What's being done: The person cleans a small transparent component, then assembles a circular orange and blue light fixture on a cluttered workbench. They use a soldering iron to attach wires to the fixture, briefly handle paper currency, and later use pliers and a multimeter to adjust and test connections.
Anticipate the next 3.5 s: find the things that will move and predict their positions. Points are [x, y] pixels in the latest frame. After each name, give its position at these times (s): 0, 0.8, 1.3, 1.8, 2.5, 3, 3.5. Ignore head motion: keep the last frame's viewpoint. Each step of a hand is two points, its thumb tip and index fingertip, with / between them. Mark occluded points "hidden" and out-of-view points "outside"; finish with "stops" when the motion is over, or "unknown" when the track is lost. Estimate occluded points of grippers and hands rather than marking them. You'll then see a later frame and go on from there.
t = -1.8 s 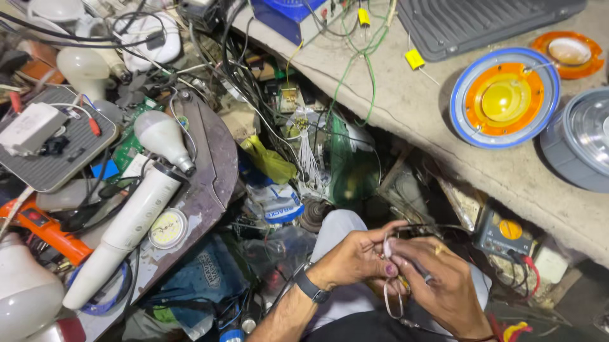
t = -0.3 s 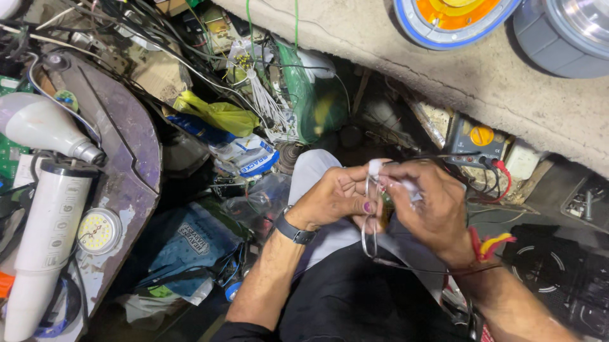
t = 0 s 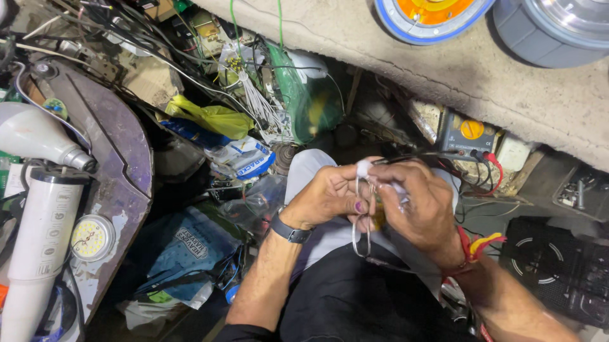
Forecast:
thin-framed eyeglasses: [363, 214] [360, 180] [366, 152] [375, 136] [360, 130] [358, 137] [364, 132]
small white wiping cloth: [366, 171] [397, 167] [393, 170] [367, 154] [459, 143] hidden hidden
left hand: [364, 207]/[381, 168] [364, 174]/[385, 128] [372, 147]/[379, 93] [380, 125]/[387, 85] [361, 120]/[375, 81] [359, 130]/[368, 89] [366, 127]/[367, 90]
right hand: [384, 189]/[384, 177] [405, 160]/[411, 146] [385, 174]/[393, 158] [376, 165]/[377, 149] [468, 135]/[471, 124] [541, 32]/[549, 24] [587, 15]/[600, 4]

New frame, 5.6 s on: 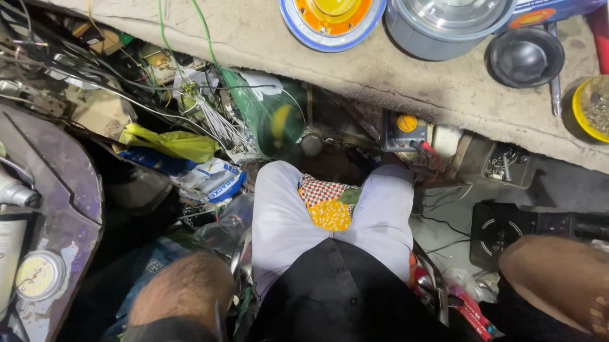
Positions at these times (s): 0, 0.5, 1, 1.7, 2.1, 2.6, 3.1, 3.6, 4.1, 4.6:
round blue and orange fixture: [333, 11] [333, 11] [333, 11] outside [331, 9] [328, 11] [328, 6] outside outside [331, 10]

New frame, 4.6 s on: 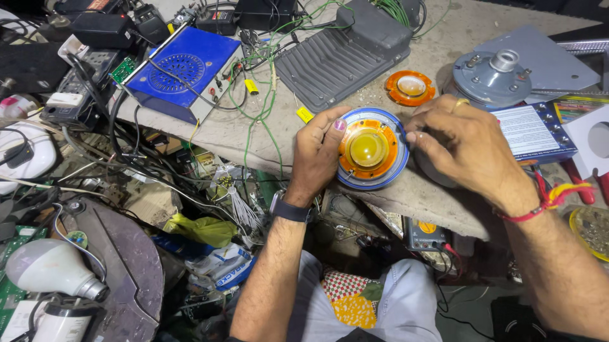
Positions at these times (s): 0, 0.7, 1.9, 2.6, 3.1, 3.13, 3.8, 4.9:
left hand: [341, 122]/[348, 111] [355, 121]/[360, 116] [358, 120]/[355, 121] [351, 127]/[349, 121] [350, 132]/[350, 120] [349, 131]/[350, 119] [337, 167]/[335, 153] [341, 167]/[337, 154]
right hand: [410, 140]/[410, 128] [396, 142]/[391, 134] [404, 145]/[386, 132] [388, 139]/[391, 110] [385, 137]/[385, 119] [385, 136]/[386, 116] [390, 136]/[385, 114] [392, 117]/[387, 99]

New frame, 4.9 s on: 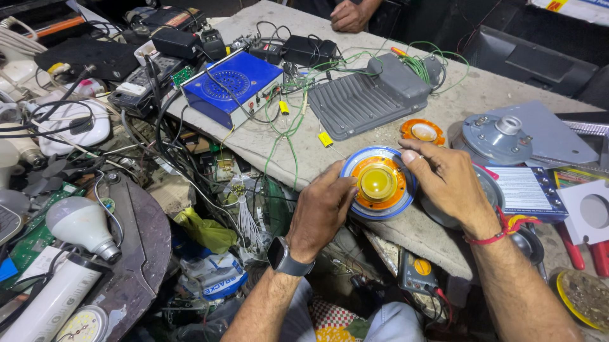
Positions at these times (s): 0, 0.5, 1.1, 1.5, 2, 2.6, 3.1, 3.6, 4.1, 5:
round blue and orange fixture: [377, 182] [379, 184] [381, 182] [381, 184] [382, 185] [382, 187] [388, 187] stops
left hand: [355, 191]/[354, 179] [353, 189]/[354, 171] [358, 184]/[361, 168] [359, 189]/[365, 167] [359, 193]/[365, 169] [358, 196]/[364, 171] [380, 160]/[378, 153] [383, 168]/[382, 162] stops
right hand: [408, 157]/[405, 141] [405, 164]/[404, 155] [411, 174]/[412, 167] [412, 183]/[411, 169] [413, 182]/[412, 170] [415, 189]/[408, 168] [419, 187]/[415, 170] [413, 192]/[414, 177] [412, 188]/[401, 171] [417, 191]/[419, 179]

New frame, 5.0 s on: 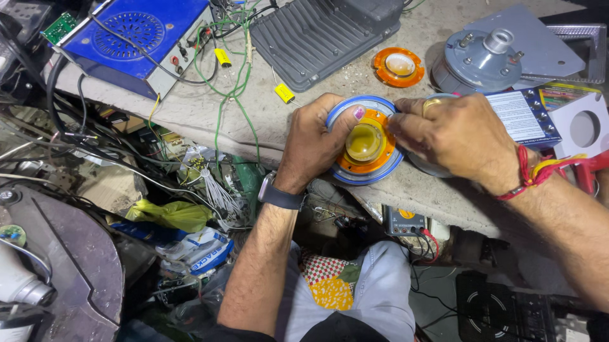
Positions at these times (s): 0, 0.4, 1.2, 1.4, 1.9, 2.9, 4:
round blue and orange fixture: [364, 141] [364, 141] [355, 151] [353, 151] [353, 152] [350, 126] [357, 125]
red solder wire spool: outside outside outside outside outside outside [607, 149]
left hand: [361, 112]/[354, 111] [359, 112]/[352, 109] [342, 122]/[333, 119] [339, 122]/[331, 118] [338, 123]/[331, 120] [317, 99]/[314, 103] [279, 114]/[259, 89]
right hand: [398, 137]/[398, 121] [399, 134]/[395, 119] [404, 173]/[407, 161] [377, 171]/[377, 142] [371, 172]/[382, 138] [498, 254]/[529, 251] [576, 139]/[604, 123]

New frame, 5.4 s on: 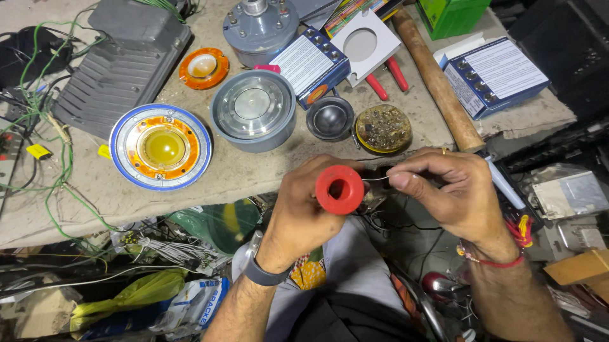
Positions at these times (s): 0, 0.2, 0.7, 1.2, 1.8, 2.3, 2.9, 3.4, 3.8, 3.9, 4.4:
red solder wire spool: [339, 190] [337, 156] [377, 86] [388, 80] [406, 80] [405, 79] [390, 69] [65, 90] [122, 74] [125, 72] [101, 98]
soldering iron with pale blue handle: [504, 185] [504, 185] [504, 185] [504, 185] [504, 185] [504, 185] [504, 185] [488, 160] [429, 155] [414, 153] [333, 146]
left hand: [347, 194]/[354, 175] [346, 161]/[353, 149] [367, 106]/[360, 96] [377, 106]/[366, 98] [392, 101]/[385, 91] [391, 100]/[387, 89] [380, 91]/[373, 82] [134, 92]/[110, 77] [140, 97]/[125, 85] [143, 98]/[127, 89] [124, 118]/[111, 105]
right hand: [398, 179]/[400, 164] [402, 161]/[441, 98] [362, 150]/[415, 98] [366, 152]/[413, 102] [370, 145]/[418, 100] [370, 142]/[422, 96] [373, 139]/[425, 94] [473, 152]/[521, 147] [458, 154]/[491, 148] [441, 153]/[472, 145] [337, 153]/[350, 138]

